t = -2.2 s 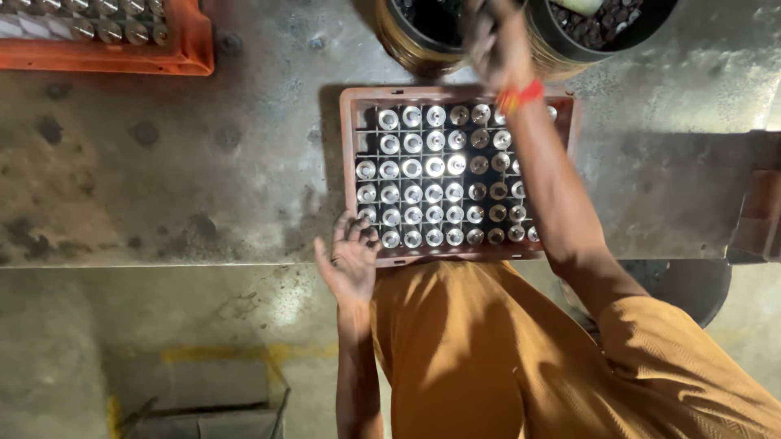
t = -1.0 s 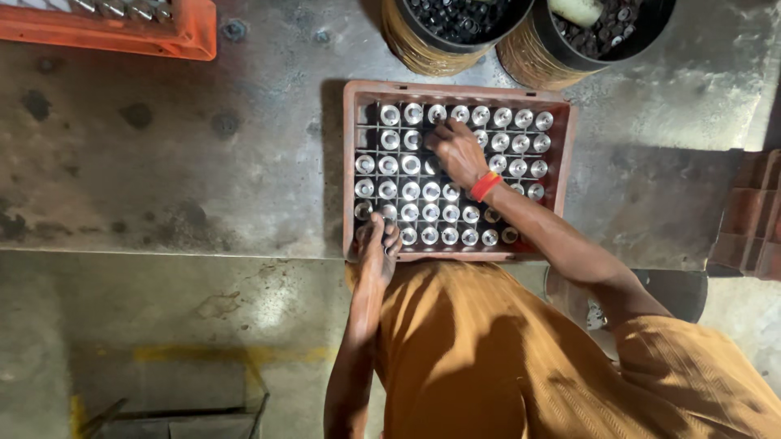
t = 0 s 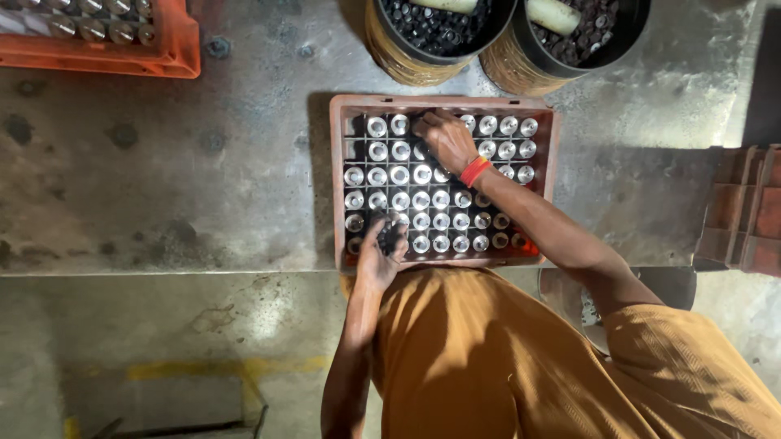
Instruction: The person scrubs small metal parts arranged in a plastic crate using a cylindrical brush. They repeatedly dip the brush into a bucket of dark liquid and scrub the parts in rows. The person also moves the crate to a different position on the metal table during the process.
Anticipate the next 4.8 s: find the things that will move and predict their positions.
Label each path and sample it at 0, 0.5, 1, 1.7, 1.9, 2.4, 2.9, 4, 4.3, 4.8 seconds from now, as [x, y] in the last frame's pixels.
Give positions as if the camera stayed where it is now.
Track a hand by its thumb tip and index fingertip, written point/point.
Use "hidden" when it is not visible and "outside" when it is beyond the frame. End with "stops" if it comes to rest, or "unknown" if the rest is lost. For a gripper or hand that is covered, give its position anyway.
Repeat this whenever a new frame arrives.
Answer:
handful of small black parts: [388, 237] [404, 240] [390, 245] [385, 238] [387, 239] [403, 229] [388, 239] [402, 235] [410, 231] [401, 231]
left hand: [382, 221]/[393, 219] [411, 226]/[415, 222] [381, 218]/[393, 221] [376, 219]/[386, 217] [381, 217]/[390, 210] [405, 211]/[409, 205] [375, 211]/[391, 216] [395, 213]/[402, 215] [416, 216]/[421, 208] [400, 214]/[407, 207]
right hand: [428, 129]/[413, 122] [425, 228]/[420, 214] [438, 187]/[433, 169] [439, 152]/[435, 143] [447, 156]/[432, 145] [426, 196]/[420, 185] [441, 131]/[432, 120] [459, 184]/[453, 172] [446, 202]/[444, 183] [459, 159]/[451, 150]

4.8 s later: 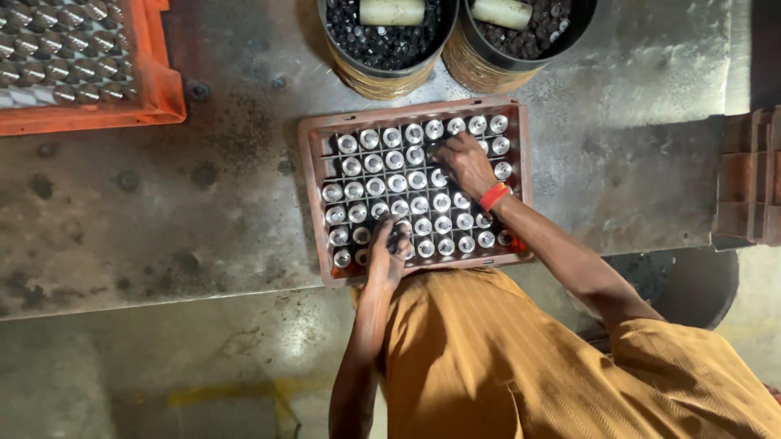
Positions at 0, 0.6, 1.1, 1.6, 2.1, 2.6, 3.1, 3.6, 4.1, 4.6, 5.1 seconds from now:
handful of small black parts: [394, 240] [404, 237] [391, 244] [407, 241] [402, 244] [399, 247] [390, 252] [376, 254] [369, 247] [365, 248] [393, 225]
left hand: [391, 223]/[397, 216] [404, 220]/[409, 215] [383, 223]/[392, 219] [403, 225]/[411, 221] [399, 224]/[411, 223] [394, 227]/[403, 228] [385, 232]/[393, 230] [367, 231]/[377, 229] [358, 228]/[367, 225] [353, 229]/[363, 226] [375, 212]/[395, 203]
right hand: [442, 163]/[433, 156] [423, 209]/[417, 199] [437, 133]/[427, 121] [457, 196]/[457, 186] [452, 196]/[449, 176] [464, 161]/[459, 150] [444, 151]/[440, 132] [405, 146]/[414, 113] [397, 106]/[405, 86] [364, 71]/[371, 62] [393, 137]/[393, 149]

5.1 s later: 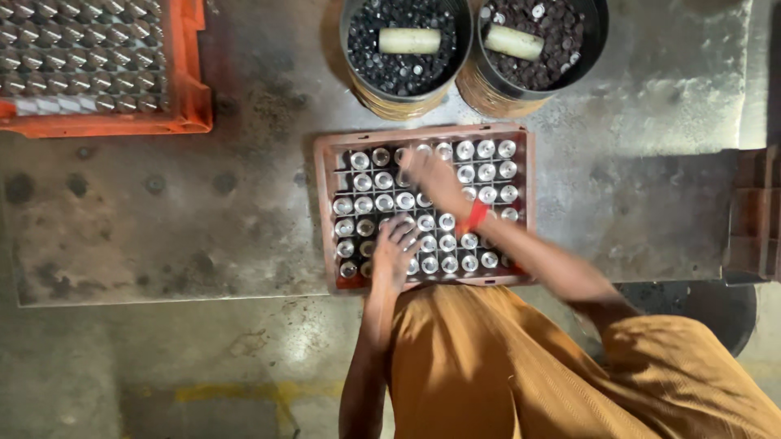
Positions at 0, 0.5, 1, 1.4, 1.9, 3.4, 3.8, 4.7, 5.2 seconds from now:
handful of small black parts: [400, 239] [417, 253] [404, 259] [407, 256] [414, 251] [422, 250] [434, 250] [439, 250] [429, 253]
left hand: [384, 226]/[404, 218] [414, 230]/[424, 231] [403, 240]/[409, 233] [406, 237]/[415, 226] [411, 233]/[420, 230] [421, 229]/[425, 223] [441, 233]/[446, 228] [444, 232]/[450, 228] [429, 231]/[441, 226]
right hand: [404, 156]/[404, 167] [450, 202]/[444, 203] [469, 153]/[457, 143] [462, 160]/[463, 141] [479, 178]/[481, 169] [484, 182]/[487, 166] [471, 220]/[471, 211] [475, 233]/[473, 225] [505, 198]/[502, 187]

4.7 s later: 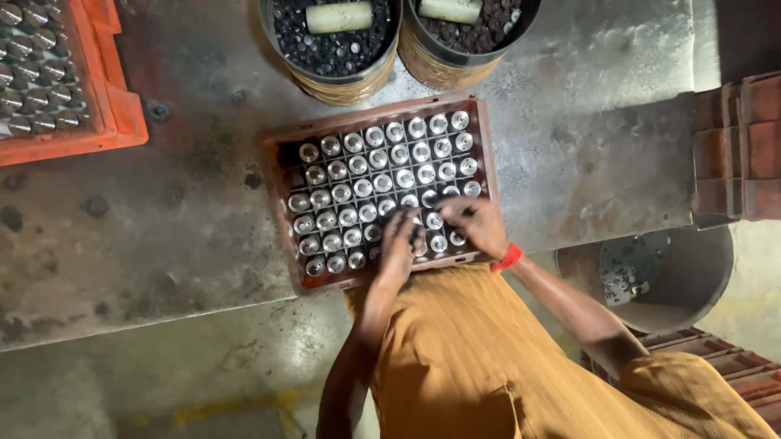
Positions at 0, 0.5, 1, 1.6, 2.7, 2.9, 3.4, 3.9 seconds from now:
reddish-brown plastic crate of metal parts: [384, 193] [384, 193] [384, 193] [384, 193] [384, 193] [384, 193] [393, 196] [402, 198]
cream cylindrical tool: [339, 17] [339, 17] [339, 17] [339, 17] [339, 17] [339, 17] [339, 17] [366, 24]
left hand: [412, 216]/[417, 210] [397, 217]/[409, 210] [409, 220]/[413, 211] [400, 217]/[408, 203] [371, 233]/[374, 226] [322, 221]/[313, 214] [306, 192]/[295, 196] [325, 209]/[309, 213]
right hand: [443, 212]/[440, 204] [469, 172]/[465, 162] [461, 166]/[457, 160] [463, 149]/[453, 138] [461, 116]/[455, 112] [455, 118]/[459, 106] [367, 44]/[368, 10] [376, 43]/[388, 17]

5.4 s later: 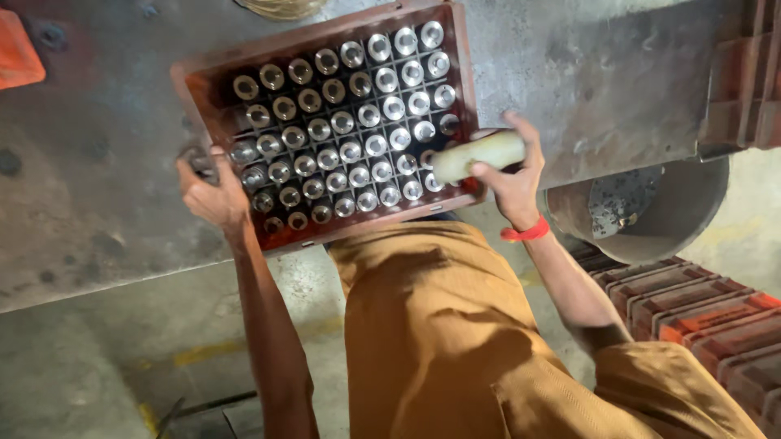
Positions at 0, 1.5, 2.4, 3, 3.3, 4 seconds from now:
cream cylindrical tool: [478, 156] [467, 54] [399, 39] [428, 67] [410, 103] [457, 115]
left hand: [219, 146]/[198, 147] [234, 168]/[209, 167] [239, 167]/[217, 164] [240, 163]/[218, 162] stops
right hand: [468, 164]/[505, 110] [458, 62]/[476, 31] [389, 49]/[388, 20] [424, 76]/[431, 32] [402, 124]/[398, 88] [455, 115]/[471, 86]

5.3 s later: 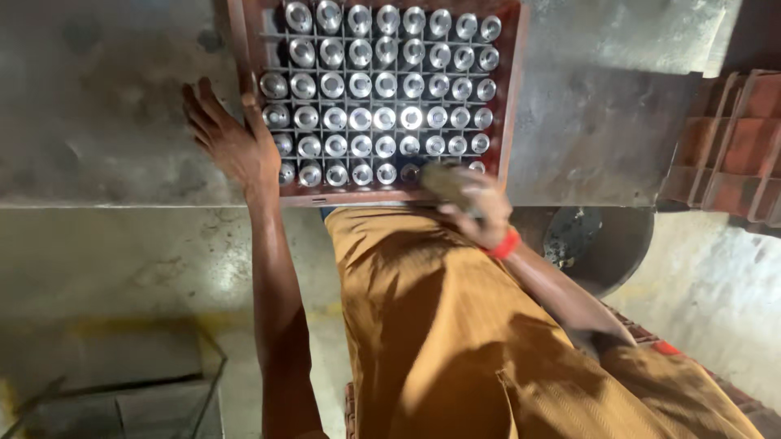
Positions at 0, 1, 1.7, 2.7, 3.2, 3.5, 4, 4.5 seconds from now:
cream cylindrical tool: [454, 187] [424, 137] [413, 79] [408, 22] [417, 4] outside [400, 18] [380, 63]
left hand: [249, 96]/[200, 81] [259, 91]/[193, 80] [253, 94]/[193, 80] [253, 94]/[197, 80] [261, 97]/[205, 84] [265, 96]/[210, 83] [264, 93]/[205, 79] [262, 91]/[207, 77]
right hand: [443, 205]/[467, 187] [418, 154]/[439, 124] [399, 103]/[400, 61] [397, 33]/outside [413, 11]/outside [366, 20]/outside [397, 27]/outside [367, 80]/[382, 36]

